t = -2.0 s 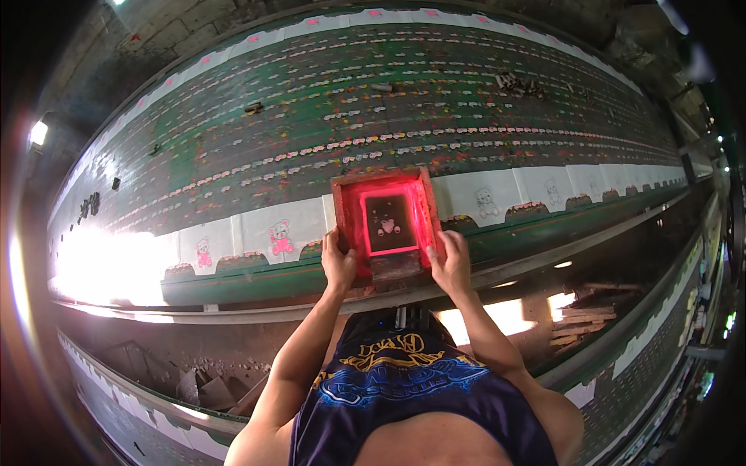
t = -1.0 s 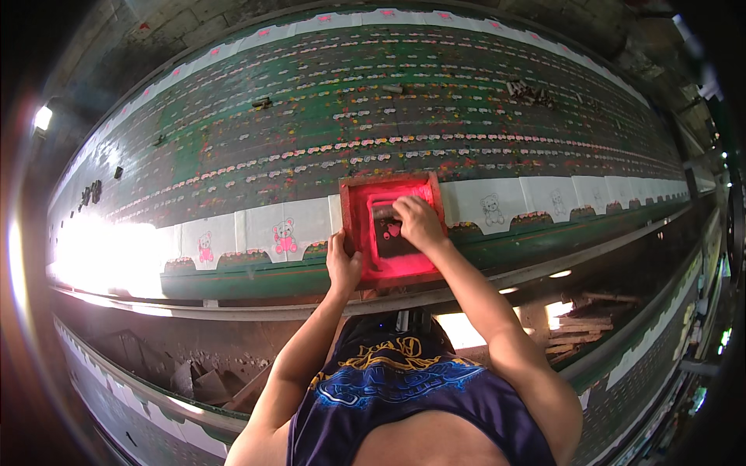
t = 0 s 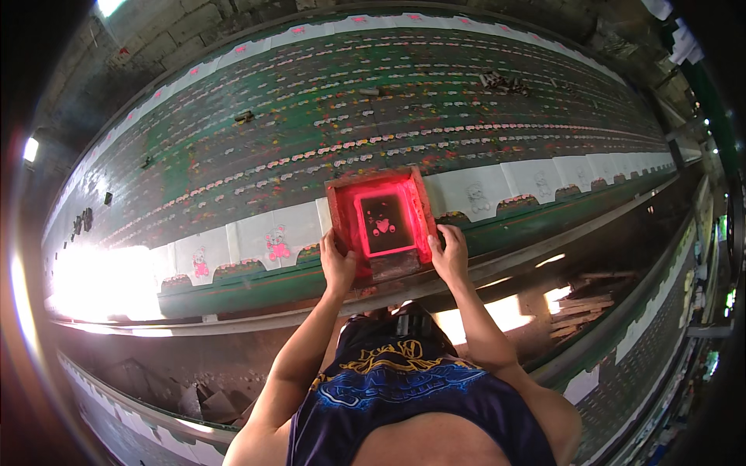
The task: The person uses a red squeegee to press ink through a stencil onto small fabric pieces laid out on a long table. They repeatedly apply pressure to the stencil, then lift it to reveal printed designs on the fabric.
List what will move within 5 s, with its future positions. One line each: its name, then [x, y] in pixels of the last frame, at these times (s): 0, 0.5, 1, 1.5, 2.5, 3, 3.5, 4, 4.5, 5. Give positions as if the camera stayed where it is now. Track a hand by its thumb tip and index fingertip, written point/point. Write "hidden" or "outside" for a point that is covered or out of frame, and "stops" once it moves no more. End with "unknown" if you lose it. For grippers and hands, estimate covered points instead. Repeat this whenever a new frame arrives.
wooden screen-printing frame with pink ink: [381, 225] [430, 210] [468, 206] [466, 205] [466, 205] [469, 204] [518, 191] [529, 192] stops
small wooden squeegee: [393, 264] [442, 249] [480, 242] [483, 234] [479, 218] [484, 241] [532, 224] [544, 221] [551, 218] [551, 218]
left hand: [348, 252]/[331, 228] [393, 238]/[380, 211] [436, 231]/[423, 209] [435, 231]/[422, 209] [436, 232]/[422, 210] [438, 230]/[426, 208] [493, 215]/[485, 192] [506, 212]/[496, 192] stops
right hand: [429, 236]/[439, 225] [472, 222]/[481, 219] [505, 218]/[509, 214] [492, 239]/[489, 230] [489, 220]/[483, 214] [509, 216]/[514, 210] [549, 205]/[550, 200] [557, 205]/[557, 200] [541, 189]/[550, 160] unknown

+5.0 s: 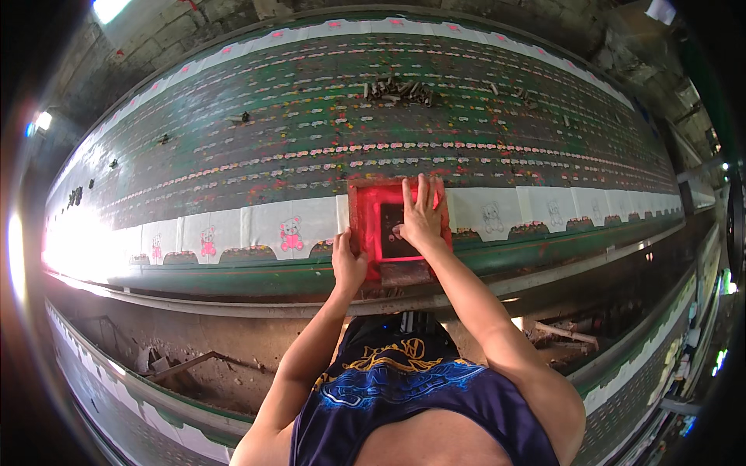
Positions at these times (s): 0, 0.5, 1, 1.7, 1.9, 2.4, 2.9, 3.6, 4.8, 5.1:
wooden screen-printing frame with pink ink: [399, 231] [399, 232] [397, 231] [397, 232] [397, 231] [397, 231] [406, 229] [480, 223] stops
small wooden squeegee: [403, 271] [403, 271] [401, 272] [398, 233] [396, 198] [399, 271] [412, 273] [485, 260] [488, 226] [484, 189]
left hand: [360, 253]/[348, 229] [360, 252]/[348, 228] [357, 252]/[346, 228] [358, 254]/[345, 230] [358, 253]/[346, 229] [359, 254]/[346, 229] [363, 252]/[353, 225] [445, 243]/[436, 220] stops

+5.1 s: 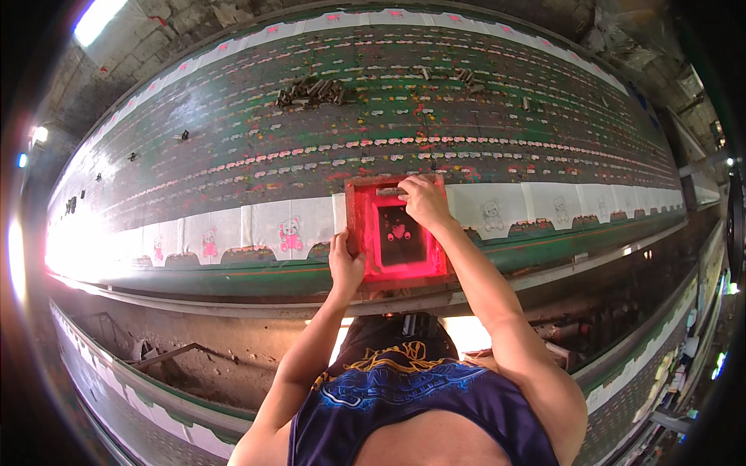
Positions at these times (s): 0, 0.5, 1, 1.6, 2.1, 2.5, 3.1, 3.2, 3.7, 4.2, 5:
wooden screen-printing frame with pink ink: [399, 231] [397, 230] [416, 224] [481, 222] [477, 220] [481, 220] [484, 222] [484, 221] [485, 222] [482, 221] [499, 214]
small wooden squeegee: [395, 191] [400, 274] [422, 269] [486, 258] [492, 258] [486, 229] [483, 220] [487, 232] [483, 193] [491, 242] [504, 255]
left hand: [357, 253]/[345, 229] [360, 253]/[347, 230] [374, 246]/[365, 221] [443, 241]/[434, 216] [442, 241]/[432, 216] [450, 243]/[435, 219] [449, 244]/[439, 220] [449, 243]/[440, 220] [450, 244]/[440, 220] [450, 245]/[438, 220] [466, 237]/[460, 211]
right hand: [404, 195]/[402, 189] [412, 285]/[410, 268] [461, 248]/[471, 241] [517, 241]/[522, 234] [497, 272]/[498, 253] [496, 219]/[486, 222] [500, 220]/[489, 216] [501, 234]/[493, 228] [491, 197]/[490, 189] [502, 248]/[498, 239] [532, 237]/[535, 232]

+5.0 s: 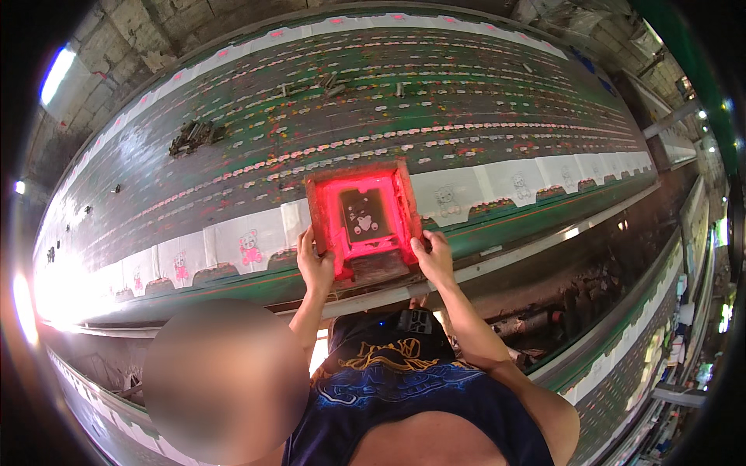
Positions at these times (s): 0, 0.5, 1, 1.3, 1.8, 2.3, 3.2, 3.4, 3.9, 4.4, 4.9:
wooden screen-printing frame with pink ink: [364, 220] [437, 208] [435, 210] [437, 207] [437, 209] [439, 210] [501, 196] [506, 194] stops
small wooden squeegee: [377, 264] [454, 246] [459, 244] [455, 238] [443, 191] [454, 238] [519, 227] [524, 224] [538, 219] [527, 218] [513, 170]
left hand: [328, 251]/[315, 225] [404, 235]/[392, 211] [402, 234]/[389, 213] [404, 233]/[390, 212] [405, 238]/[392, 215] [408, 237]/[392, 216] [474, 219]/[465, 197] [481, 216]/[470, 194] stops
right hand: [411, 240]/[423, 232] [477, 221]/[485, 216] [462, 267]/[463, 242] [460, 245]/[456, 234] [447, 195]/[442, 188] [465, 244]/[457, 233] [534, 209]/[536, 206] [537, 208]/[537, 205] [539, 228]/[540, 209] [531, 222]/[526, 212] [514, 174]/[511, 169]

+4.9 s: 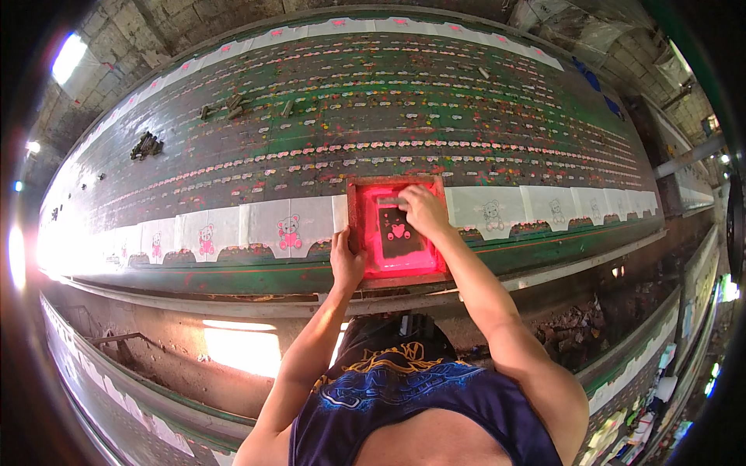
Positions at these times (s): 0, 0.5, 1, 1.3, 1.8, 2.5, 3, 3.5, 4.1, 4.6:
wooden screen-printing frame with pink ink: [399, 230] [397, 228] [440, 222] [481, 221] [475, 223] [479, 222] [480, 222] [484, 222] [537, 215] [544, 216]
small wooden squeegee: [394, 202] [400, 268] [447, 264] [490, 258] [496, 258] [490, 245] [484, 204] [493, 259] [543, 249] [547, 247]
left hand: [359, 252]/[347, 227] [358, 250]/[347, 227] [399, 243]/[391, 216] [446, 241]/[437, 216] [441, 241]/[433, 219] [445, 241]/[435, 218] [448, 243]/[439, 219] [446, 241]/[438, 219] [513, 233]/[505, 211] [519, 234]/[510, 212]
right hand: [406, 206]/[403, 199] [421, 268]/[430, 251] [482, 244]/[488, 240] [516, 239]/[520, 235] [513, 254]/[522, 237] [501, 247]/[499, 240] [492, 208]/[492, 203] [514, 249]/[522, 236] [564, 230]/[564, 226] [570, 231]/[569, 226]

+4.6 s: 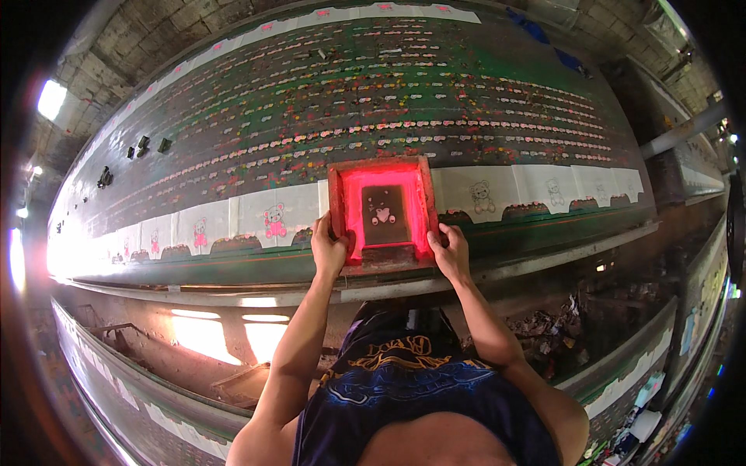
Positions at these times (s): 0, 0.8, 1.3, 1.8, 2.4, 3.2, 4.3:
small wooden squeegee: [388, 255] [390, 255] [390, 255] [390, 255] [390, 257] [389, 231] [413, 255]
right hand: [428, 233]/[440, 224] [387, 208]/[393, 153] unknown

